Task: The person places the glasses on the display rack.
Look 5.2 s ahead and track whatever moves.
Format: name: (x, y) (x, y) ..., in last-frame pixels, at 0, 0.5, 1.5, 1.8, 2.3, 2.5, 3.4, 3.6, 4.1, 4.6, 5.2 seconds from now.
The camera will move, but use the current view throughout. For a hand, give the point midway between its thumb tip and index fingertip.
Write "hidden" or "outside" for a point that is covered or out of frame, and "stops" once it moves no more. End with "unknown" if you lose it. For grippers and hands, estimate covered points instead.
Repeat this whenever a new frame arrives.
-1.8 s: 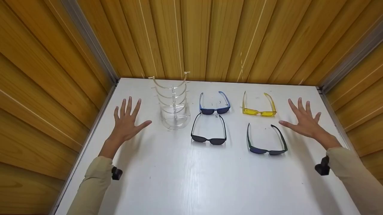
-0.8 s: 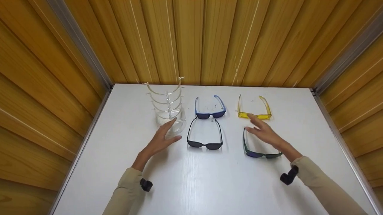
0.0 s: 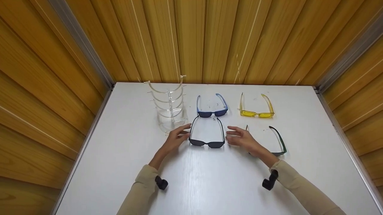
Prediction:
black sunglasses: (207, 143) (207, 144) (206, 148) (206, 149) (206, 151) (204, 152) (193, 154) (192, 153) (190, 151) (187, 149) (182, 139)
left hand: (193, 131) (194, 132) (193, 136) (193, 138) (191, 140) (190, 141) (177, 145) (175, 145) (173, 143) (170, 142) (165, 137)
right hand: (231, 134) (228, 137) (228, 141) (228, 142) (227, 144) (226, 144) (214, 145) (212, 143) (210, 142) (207, 140) (202, 130)

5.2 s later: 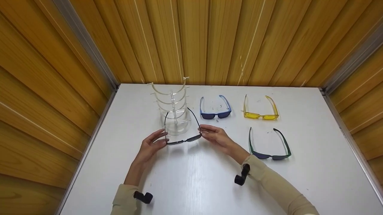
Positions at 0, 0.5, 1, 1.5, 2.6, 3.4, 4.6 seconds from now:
black sunglasses: (184, 141) (181, 134) (180, 127) (178, 121) stops
left hand: (168, 138) (164, 132) (164, 126) (162, 119) (161, 121) (158, 122) (172, 135)
right hand: (205, 132) (200, 126) (198, 120) (195, 115) (194, 116) (199, 115) (252, 116)

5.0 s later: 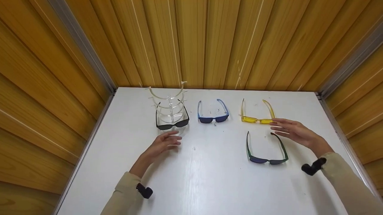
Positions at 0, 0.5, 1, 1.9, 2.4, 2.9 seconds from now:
left hand: (181, 138) (197, 141) (214, 145) (244, 149) stops
right hand: (279, 124) (298, 137) (296, 147) (292, 152) (289, 153) (285, 152)

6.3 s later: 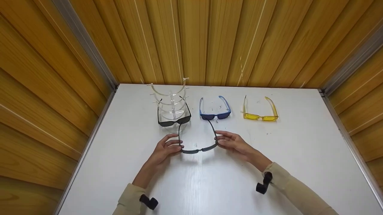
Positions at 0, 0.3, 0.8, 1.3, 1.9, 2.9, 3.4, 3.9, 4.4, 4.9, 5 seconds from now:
green-framed sunglasses: (200, 150) (197, 151) (191, 151) (187, 147) (183, 136) (176, 120) (176, 115) stops
left hand: (183, 144) (180, 145) (173, 146) (168, 141) (163, 131) (160, 116) (160, 113) (159, 113) stops
right hand: (219, 139) (217, 140) (211, 139) (206, 134) (202, 125) (198, 111) (197, 108) stops

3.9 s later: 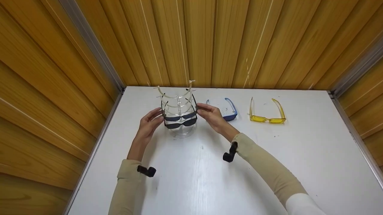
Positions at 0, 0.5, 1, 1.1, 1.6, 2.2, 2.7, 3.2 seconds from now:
left hand: (165, 115) (165, 115) (164, 116) (163, 115) (158, 122) (167, 133) (178, 134) (191, 132)
right hand: (201, 110) (201, 110) (201, 110) (202, 110) (213, 113) (225, 118) (232, 122) (238, 123)

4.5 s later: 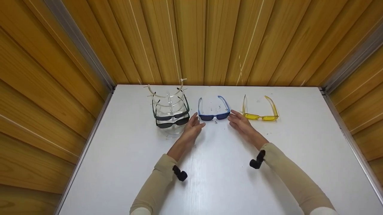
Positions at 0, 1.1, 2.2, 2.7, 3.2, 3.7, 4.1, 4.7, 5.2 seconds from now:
blue-framed sunglasses: (215, 116) (217, 120) (224, 137) (221, 138) (222, 141) (221, 141) (219, 140) (212, 140) (204, 140)
left hand: (204, 120) (205, 120) (209, 132) (207, 132) (206, 131) (204, 131) (202, 130) (194, 131) (184, 131)
right hand: (234, 116) (237, 119) (242, 129) (240, 133) (240, 134) (240, 133) (238, 131) (232, 128) (224, 125)

